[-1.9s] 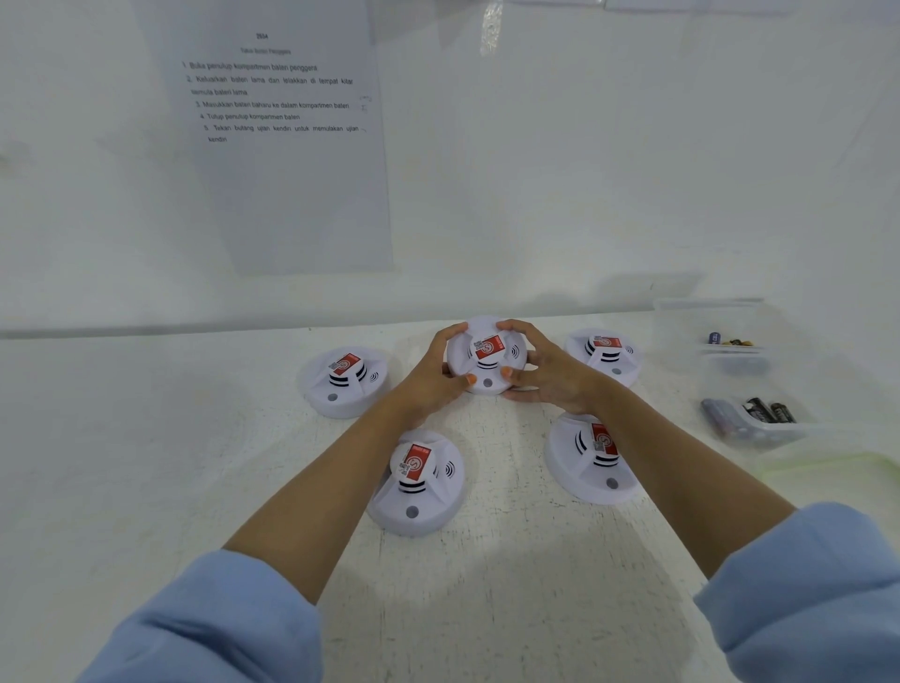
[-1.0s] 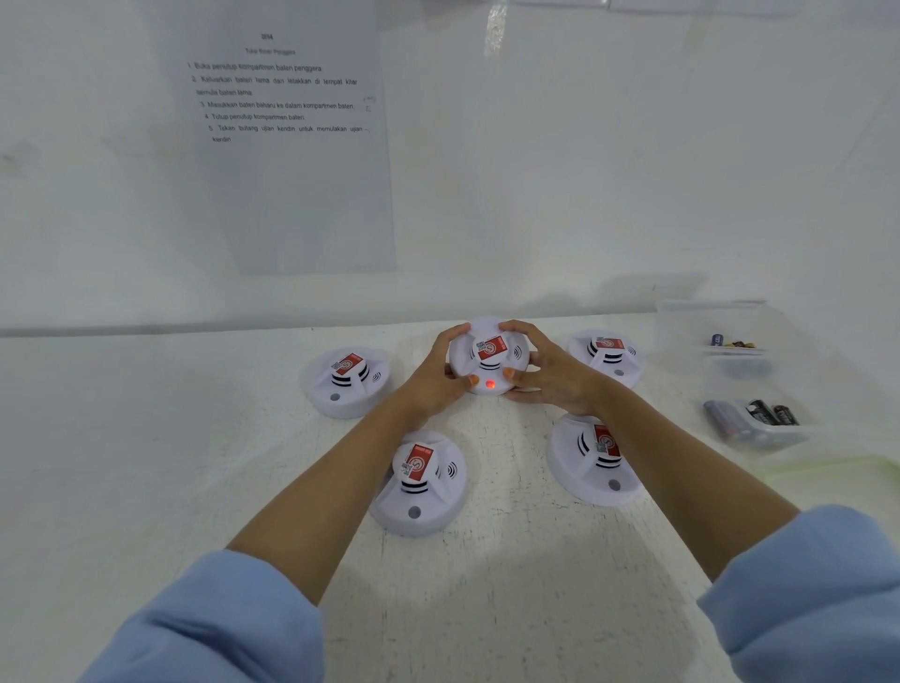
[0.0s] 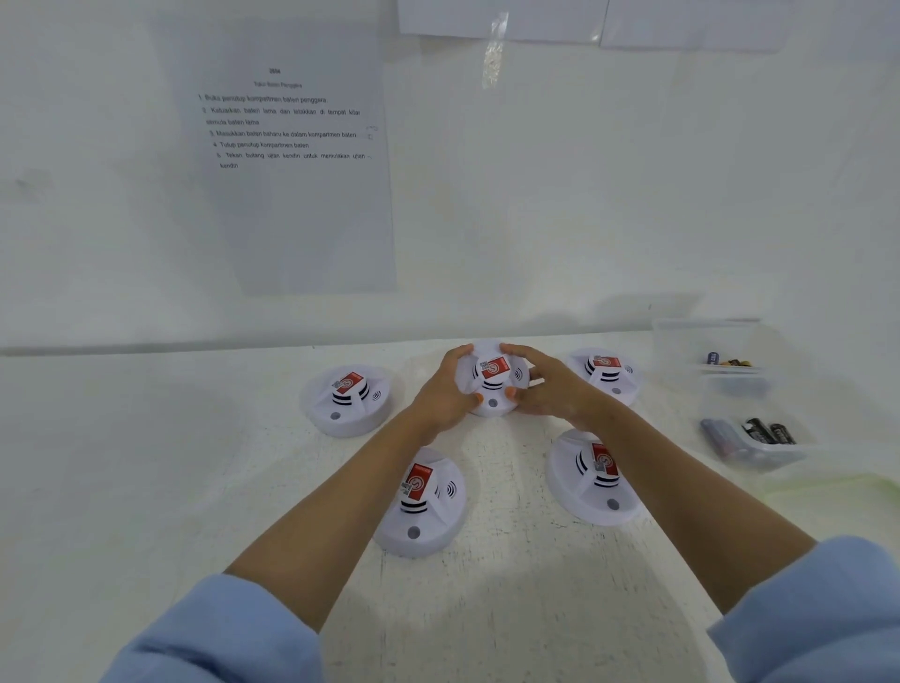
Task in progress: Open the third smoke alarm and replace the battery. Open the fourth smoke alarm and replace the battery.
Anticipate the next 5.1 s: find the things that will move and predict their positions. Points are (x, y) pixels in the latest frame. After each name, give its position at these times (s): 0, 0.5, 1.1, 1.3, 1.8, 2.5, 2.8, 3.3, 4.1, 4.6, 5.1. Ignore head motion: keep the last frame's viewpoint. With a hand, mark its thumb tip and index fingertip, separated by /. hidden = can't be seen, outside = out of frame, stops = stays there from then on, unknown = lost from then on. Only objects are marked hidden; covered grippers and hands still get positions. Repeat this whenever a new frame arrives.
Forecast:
white round smoke alarm: (420, 501) (420, 501) (420, 501) (420, 501) (420, 501) (432, 449) (522, 363) (694, 313) (745, 336) (739, 341) (740, 348)
white mounting plate: hidden hidden hidden hidden hidden hidden hidden (714, 310) (760, 334) (757, 339) (760, 346)
left hand: (480, 396)/(469, 349) (478, 395)/(467, 358) (347, 409)/(336, 351) (352, 406)/(340, 344) (388, 462)/(379, 392) (435, 506)/(419, 399) (539, 431)/(518, 318) (755, 372)/(686, 296) (784, 388)/(730, 299) (795, 390)/(726, 305) (793, 401)/(727, 314)
right hand: (503, 391)/(498, 351) (498, 390)/(496, 357) (369, 416)/(384, 356) (374, 414)/(385, 352) (400, 464)/(394, 406) (434, 500)/(419, 365) (523, 388)/(526, 266) (730, 321)/(701, 292) (767, 363)/(753, 297) (760, 372)/(731, 314) (772, 379)/(735, 317)

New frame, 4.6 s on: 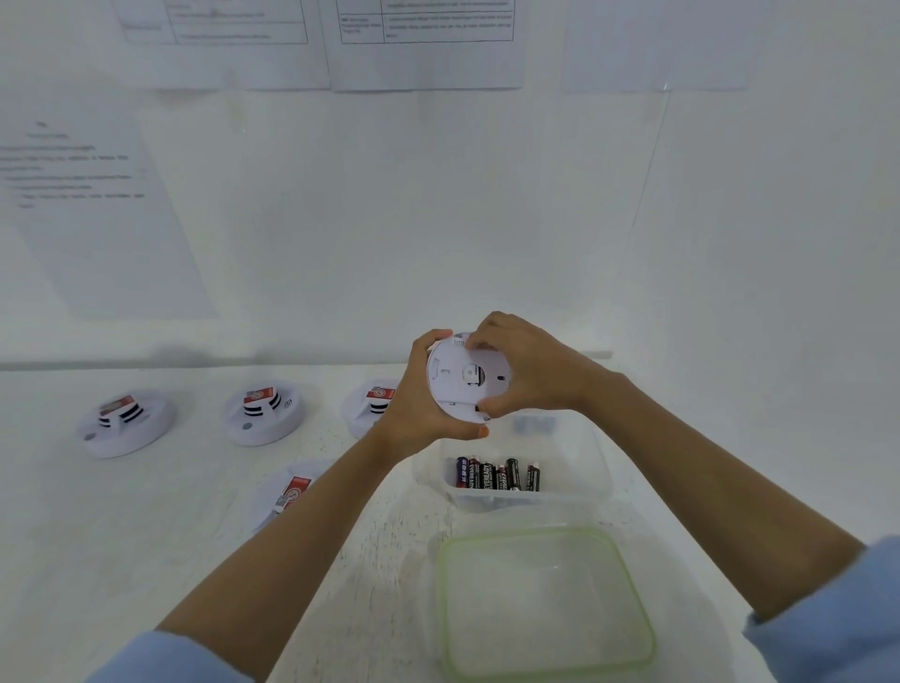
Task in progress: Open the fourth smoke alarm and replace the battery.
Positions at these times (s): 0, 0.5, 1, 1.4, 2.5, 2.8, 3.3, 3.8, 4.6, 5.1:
white round smoke alarm: (468, 376) (472, 383) (479, 397) (484, 393) (462, 399) (413, 426) (426, 452) (465, 394) (480, 388) (477, 387)
white mounting plate: (471, 375) (477, 382) (484, 396) (490, 392) (500, 410) (510, 534) (517, 585) stops
black AA battery: hidden hidden hidden hidden hidden (426, 432) (442, 458) (482, 397) (494, 398) (551, 463)
blue and yellow AA battery: hidden hidden hidden hidden hidden (441, 431) (458, 456) (496, 399) (507, 398) (498, 392)
left hand: (490, 430)/(457, 338) (496, 442)/(471, 348) (500, 458)/(479, 361) (491, 453)/(475, 350) (476, 468)/(456, 363) (425, 507)/(399, 385) (445, 552)/(414, 406) (481, 467)/(454, 358) (490, 453)/(469, 351) (485, 451)/(464, 350)
right hand: (475, 410)/(465, 348) (481, 418)/(463, 351) (490, 433)/(464, 364) (501, 434)/(478, 355) (518, 463)/(485, 374) (539, 587)/(492, 497) (440, 485)/(433, 418) (486, 418)/(478, 369) (489, 429)/(489, 380) (543, 491)/(539, 447)

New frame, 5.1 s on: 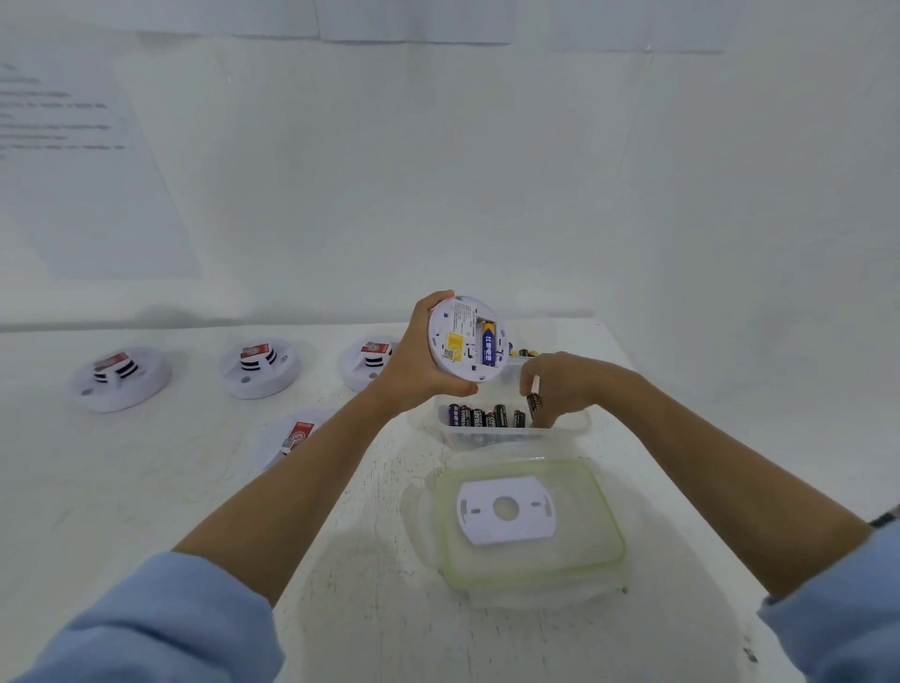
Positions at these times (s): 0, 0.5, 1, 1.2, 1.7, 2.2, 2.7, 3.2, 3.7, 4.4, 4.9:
white round smoke alarm: (468, 338) (473, 330) (457, 302) (460, 301) (457, 299) (452, 288) (447, 289) (445, 293) (460, 308) (456, 294) (451, 295)
black AA battery: (536, 407) (552, 420) stops
blue and yellow AA battery: (488, 342) (495, 341) (481, 295) (483, 293) (538, 367) (523, 414) stops
blue and yellow AA battery: hidden hidden hidden hidden (502, 347) (494, 348) (487, 349) (473, 274) (477, 306) (468, 293) (463, 294)
left hand: (476, 395)/(456, 303) (486, 383)/(462, 293) (485, 356)/(445, 271) (484, 355)/(446, 270) (476, 350)/(441, 267) (470, 335)/(436, 259) (466, 331)/(431, 260) (463, 342)/(426, 266) (472, 362)/(445, 278) (468, 348)/(438, 267) (466, 342)/(434, 268)
right hand: (529, 430)/(525, 394) (490, 314)/(493, 314) (482, 317)/(496, 308) (481, 309)/(482, 280) (535, 367)/(529, 354) (492, 345)/(517, 335) (489, 353)/(500, 356) (481, 283)/(477, 275) (476, 325)/(472, 299) (498, 276)/(489, 265) (508, 348)/(509, 340)

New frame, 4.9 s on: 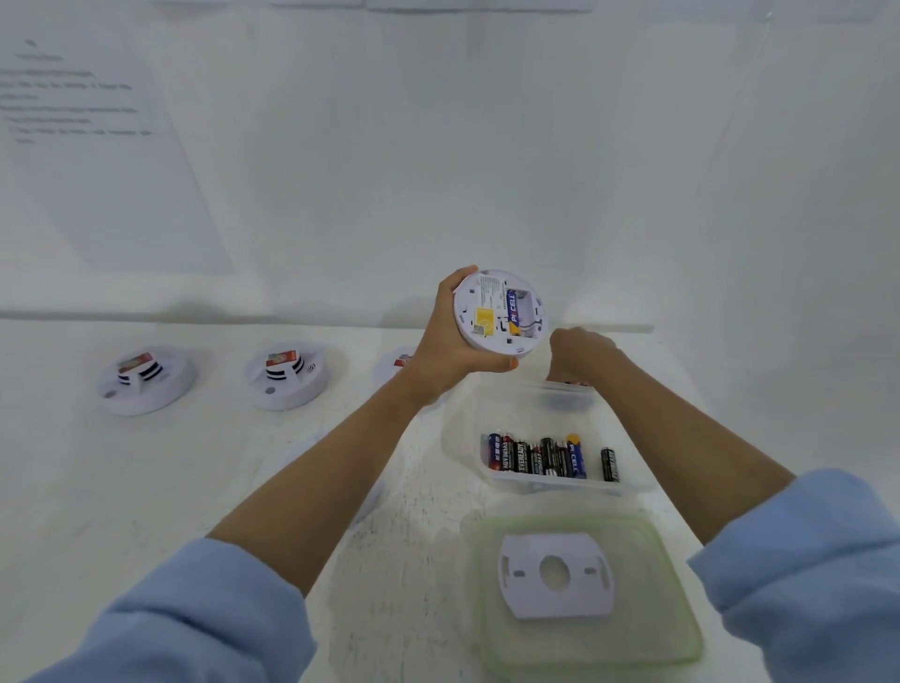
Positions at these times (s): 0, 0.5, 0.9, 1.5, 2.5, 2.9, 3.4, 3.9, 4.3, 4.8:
white round smoke alarm: (499, 313) (493, 318) (496, 331) (488, 399) (472, 405) (500, 381) (522, 365) (510, 364) (450, 361) (243, 373)
white mounting plate: (555, 573) (555, 573) (555, 573) (555, 573) (590, 457) (515, 372) (526, 362) (517, 361) hidden hidden
blue and yellow AA battery: (513, 311) (509, 316) (514, 327) (505, 397) (489, 402) hidden hidden hidden hidden hidden
blue and yellow AA battery: hidden (557, 291) (529, 326) (524, 403) (507, 408) hidden hidden hidden hidden hidden
left hand: (515, 369)/(481, 279) (508, 377)/(476, 285) (524, 402)/(483, 292) (510, 481)/(466, 348) (489, 486)/(451, 357) (520, 457)/(489, 329) (536, 439)/(511, 319) (540, 438)/(499, 319) (489, 415)/(444, 278) (225, 398)/(230, 340)
right hand: (558, 369)/(559, 360) (553, 287)/(561, 269) (527, 315)/(526, 289) (551, 428)/(549, 371) (600, 501)/(583, 423) (515, 413)/(507, 336) (527, 399)/(508, 323) (514, 390)/(503, 329) (432, 392)/(451, 316) (266, 378)/(277, 329)

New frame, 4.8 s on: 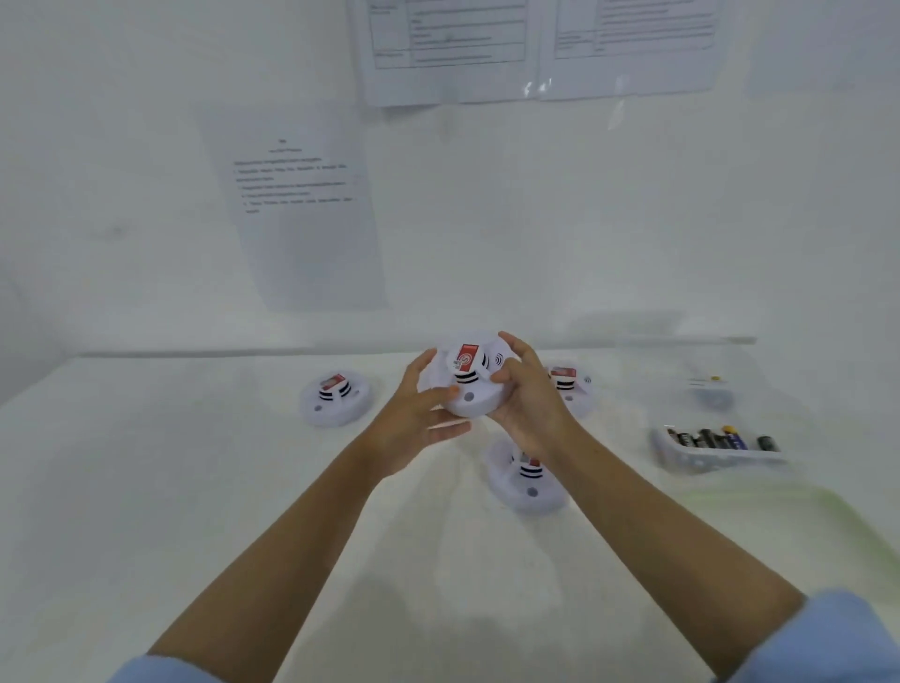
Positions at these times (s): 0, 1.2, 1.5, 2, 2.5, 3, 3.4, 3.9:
white round smoke alarm: (470, 373) (366, 444) (368, 445) (367, 445) (366, 459) stops
left hand: (467, 390)/(447, 350) (370, 459)/(363, 405) (370, 458)/(362, 405) (368, 462)/(360, 404) (355, 465)/(365, 420) stops
right hand: (491, 376)/(495, 337) (357, 472)/(390, 413) (360, 471)/(395, 413) (367, 466)/(398, 410) (386, 478)/(385, 426) stops

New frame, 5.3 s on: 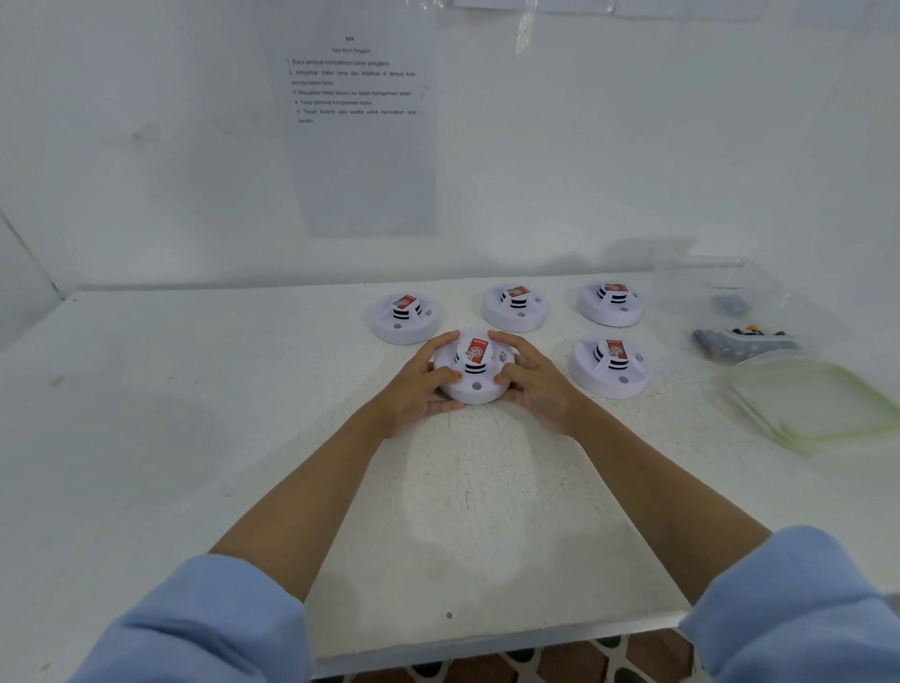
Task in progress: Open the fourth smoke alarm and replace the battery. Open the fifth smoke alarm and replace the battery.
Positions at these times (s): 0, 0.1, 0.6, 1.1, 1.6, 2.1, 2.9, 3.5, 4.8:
white round smoke alarm: (405, 317) (405, 317) (405, 317) (405, 317) (405, 317) (405, 308) (545, 248) (771, 247) (730, 268)
left hand: (462, 371)/(462, 336) (462, 371)/(462, 335) (461, 368)/(462, 334) (470, 369)/(459, 334) (462, 354)/(443, 330) (421, 354)/(418, 292) (549, 289)/(514, 209) (785, 305)/(734, 230) (743, 311)/(716, 241)
right hand: (493, 375)/(484, 337) (493, 376)/(483, 337) (493, 377)/(484, 335) (499, 376)/(488, 337) (488, 358)/(482, 325) (422, 335)/(431, 279) (558, 281)/(552, 197) (787, 243)/(757, 246) (739, 292)/(719, 248)

